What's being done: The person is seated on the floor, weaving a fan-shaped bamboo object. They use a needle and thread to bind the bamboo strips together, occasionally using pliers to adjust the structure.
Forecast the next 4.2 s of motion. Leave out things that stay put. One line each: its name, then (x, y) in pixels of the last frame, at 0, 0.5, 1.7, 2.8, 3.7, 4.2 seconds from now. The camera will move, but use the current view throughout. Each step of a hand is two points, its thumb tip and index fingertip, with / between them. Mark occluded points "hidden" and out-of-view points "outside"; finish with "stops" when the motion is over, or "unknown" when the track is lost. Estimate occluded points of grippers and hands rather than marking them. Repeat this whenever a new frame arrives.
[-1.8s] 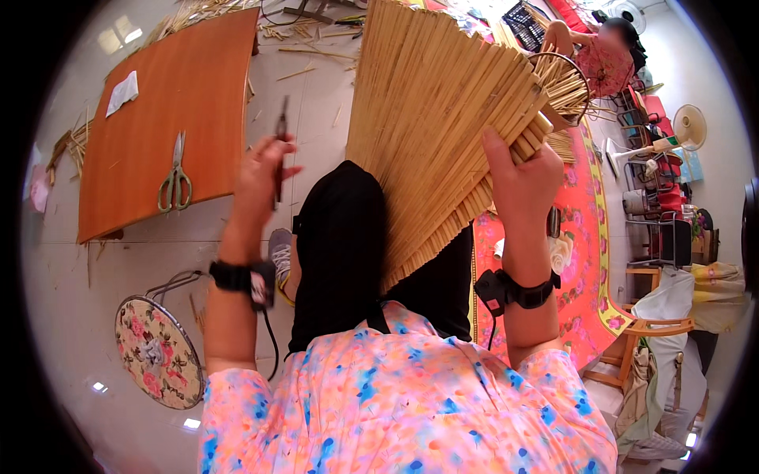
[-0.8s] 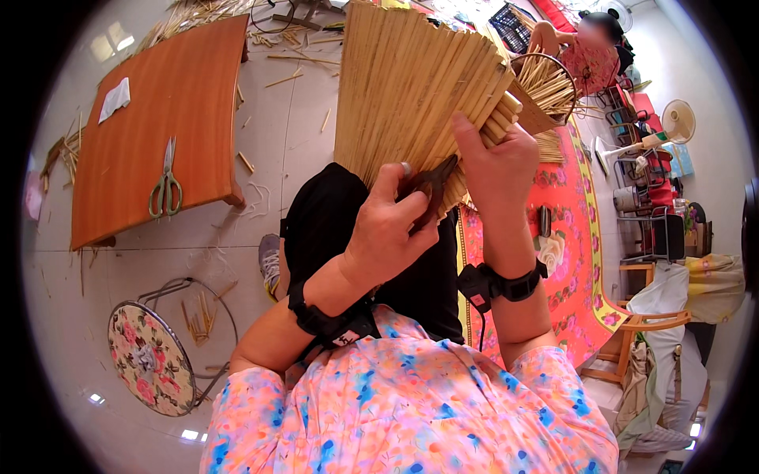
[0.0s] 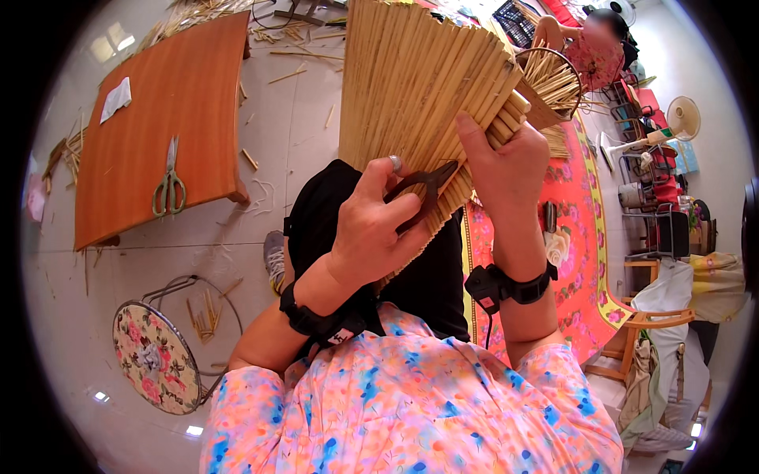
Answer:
fan-shaped bamboo stick panel: (422, 107) (422, 107) (419, 122) (406, 111) (406, 111) (411, 123)
dark metal pliers: (427, 187) (411, 190) (362, 160) (214, 164) (210, 169) (210, 169)
needle with white thread: (452, 161) (444, 159) (361, 122) (384, 211) (410, 205) (240, 49)
left hand: (415, 216)/(412, 205) (411, 224)/(403, 220) (369, 208)/(353, 202) (221, 170)/(209, 162) (392, 215)/(388, 196) (257, 97)/(278, 96)
right hand: (461, 112)/(470, 113) (462, 112)/(469, 110) (468, 115)/(504, 89) (421, 202)/(416, 187) (473, 204)/(486, 184) (441, 140)/(467, 149)

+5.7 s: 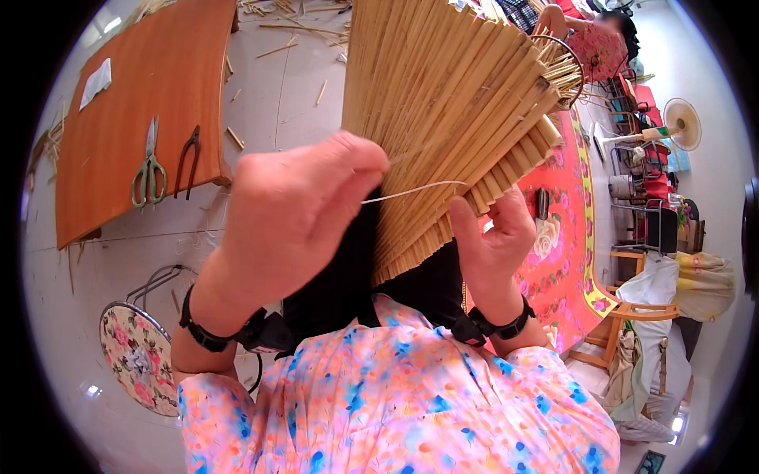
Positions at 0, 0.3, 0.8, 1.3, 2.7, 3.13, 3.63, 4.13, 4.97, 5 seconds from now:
fan-shaped bamboo stick panel: (439, 118) (436, 111) (427, 103) (434, 105) (433, 104) (427, 101) (373, 96) (380, 96) stops
needle with white thread: (401, 158) (431, 161) (437, 174) (444, 179) (449, 179) (426, 172) (339, 183) hidden hidden hidden
left hand: (362, 165)/(377, 156) (381, 179)/(405, 162) (379, 194)/(407, 173) (401, 193)/(420, 179) (405, 204)/(435, 183) (365, 180)/(385, 168) (305, 194)/(316, 179) (313, 192)/(315, 186) (323, 194)/(332, 183) (326, 190)/(335, 177)
right hand: (447, 199)/(475, 200) (429, 190)/(461, 195) (446, 184)/(458, 182) (444, 188)/(457, 175) (441, 184)/(455, 176) (408, 186)/(433, 159) (366, 216)/(404, 146) (380, 212)/(425, 143) (378, 220)/(422, 148) (378, 220)/(423, 147)

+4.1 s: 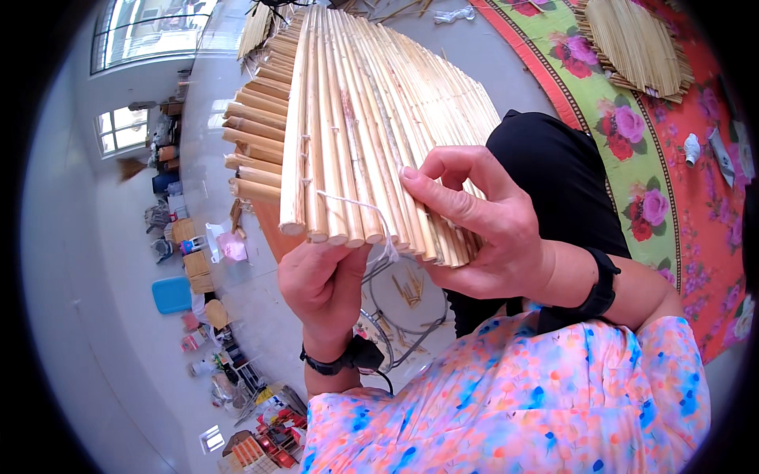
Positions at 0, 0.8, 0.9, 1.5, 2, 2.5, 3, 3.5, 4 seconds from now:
fan-shaped bamboo stick panel: (370, 130) (373, 130) (374, 128) (378, 126) (373, 117) (369, 115) outside (405, 14) (468, 113)
left hand: (364, 242)/(356, 242) (371, 241)/(370, 233) (370, 238)/(368, 228) (381, 228)/(375, 213) (363, 222)/(322, 198) (317, 107)/(328, 33) outside (436, 41)/outside (566, 218)/(529, 177)
right hand: (428, 238)/(400, 175) (435, 244)/(405, 178) (434, 243)/(405, 177) (435, 245)/(408, 179) (443, 227)/(413, 176) (454, 200)/(428, 135) outside outside (529, 176)/(578, 120)

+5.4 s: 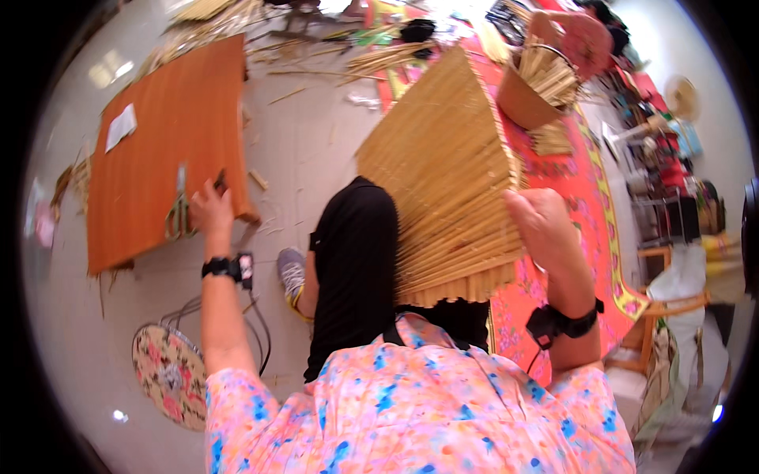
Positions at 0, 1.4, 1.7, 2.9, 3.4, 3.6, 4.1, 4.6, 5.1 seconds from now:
fan-shaped bamboo stick panel: (445, 184) (450, 178) (446, 177) (427, 184) (427, 184) (427, 184) (427, 184) (439, 161) (439, 172)
dark metal pliers: (221, 185) (469, 221) (449, 216) (226, 179) (225, 190) stops
needle with white thread: hidden (490, 194) (472, 193) (465, 102) (461, 63) (487, 65) (465, 131) (417, 148) (411, 176)
left hand: (231, 189)/(214, 179) (459, 255)/(449, 250) (429, 252)/(419, 252) (230, 190)/(221, 180) (397, 137)/(406, 78) (447, 110)/(452, 56) (451, 137)/(462, 128) (399, 177)/(398, 167) (391, 187)/(391, 171)
right hand: (509, 192)/(523, 225) (505, 189)/(524, 216) (499, 184)/(521, 209) (471, 114)/(465, 121) (480, 95)/(467, 71) (487, 94)/(471, 69) (512, 119)/(506, 102) (481, 184)/(498, 191) (485, 180)/(489, 180)

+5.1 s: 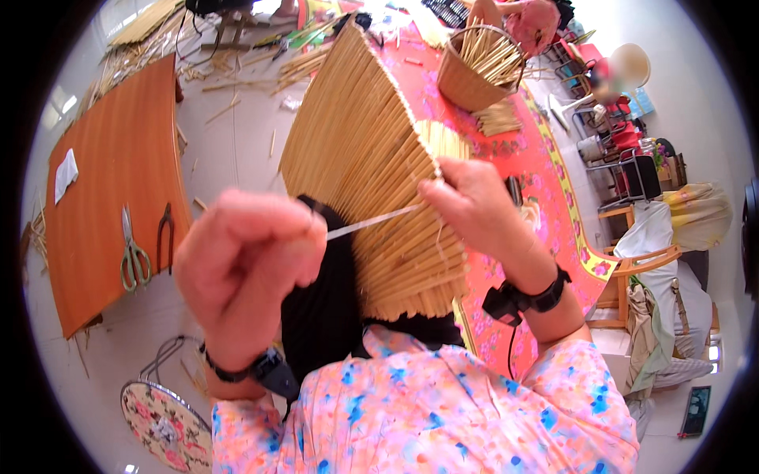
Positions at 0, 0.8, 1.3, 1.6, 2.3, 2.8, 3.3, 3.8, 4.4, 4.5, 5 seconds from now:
fan-shaped bamboo stick panel: (374, 178) (378, 180) (375, 172) (380, 159) (382, 159) (383, 158) (332, 197) (328, 201) (348, 197) (348, 196) (337, 188)
needle with white thread: (323, 225) (418, 202) (395, 188) (409, 179) (406, 180) (406, 181) (314, 220) (315, 210) (356, 208) (360, 205) hidden
left hand: (308, 231)/(302, 215) (405, 223)/(415, 210) (361, 208)/(375, 192) (375, 202)/(390, 186) (373, 203)/(389, 183) (365, 206)/(385, 185) (277, 228)/(295, 212) (299, 230)/(308, 208) (331, 218)/(346, 200) (340, 214)/(360, 195) (336, 215)/(351, 199)
right hand: (426, 182)/(430, 179) (449, 242)/(454, 222) (451, 261)/(455, 218) (447, 285)/(440, 228) (446, 289)/(438, 236) (438, 301)/(435, 235) (428, 313)/(375, 211) (398, 235)/(380, 165) (412, 234)/(399, 169) (415, 237)/(398, 169) (408, 235)/(397, 170)

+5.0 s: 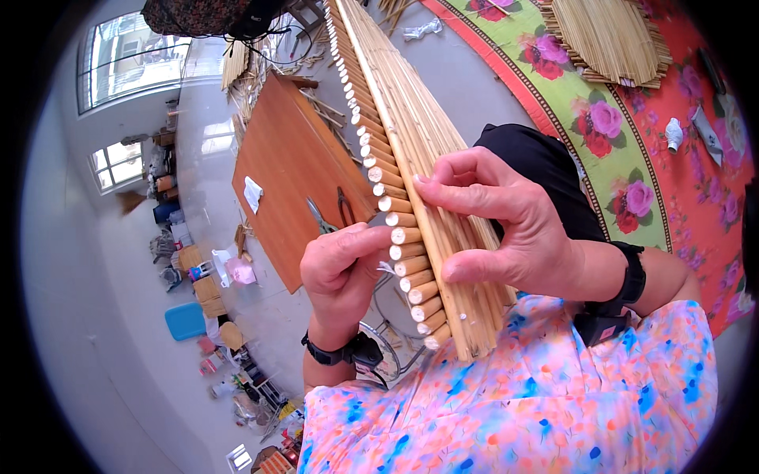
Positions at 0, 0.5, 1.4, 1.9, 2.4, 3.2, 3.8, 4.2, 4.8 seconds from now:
fan-shaped bamboo stick panel: (421, 178) (421, 178) (425, 200) (389, 170) (405, 191) (423, 172) (426, 165) (417, 170) (412, 173)
needle with white thread: hidden hidden (419, 217) (423, 235) (427, 255) (421, 252) (419, 252) (417, 253) hidden
left hand: (387, 245)/(391, 231) (381, 249)/(388, 234) (395, 237)/(400, 226) (406, 258)/(406, 251) (392, 272)/(381, 266) (406, 252)/(402, 244) (411, 254)/(405, 247) (409, 257)/(403, 247) (418, 263)/(414, 253)
right hand: (441, 277)/(416, 194) (437, 280)/(413, 197) (489, 237)/(449, 216) (466, 227)/(427, 219) (481, 234)/(449, 222) (469, 223)/(498, 224) (480, 219)/(507, 221) (466, 221)/(484, 216) (461, 221)/(485, 223)

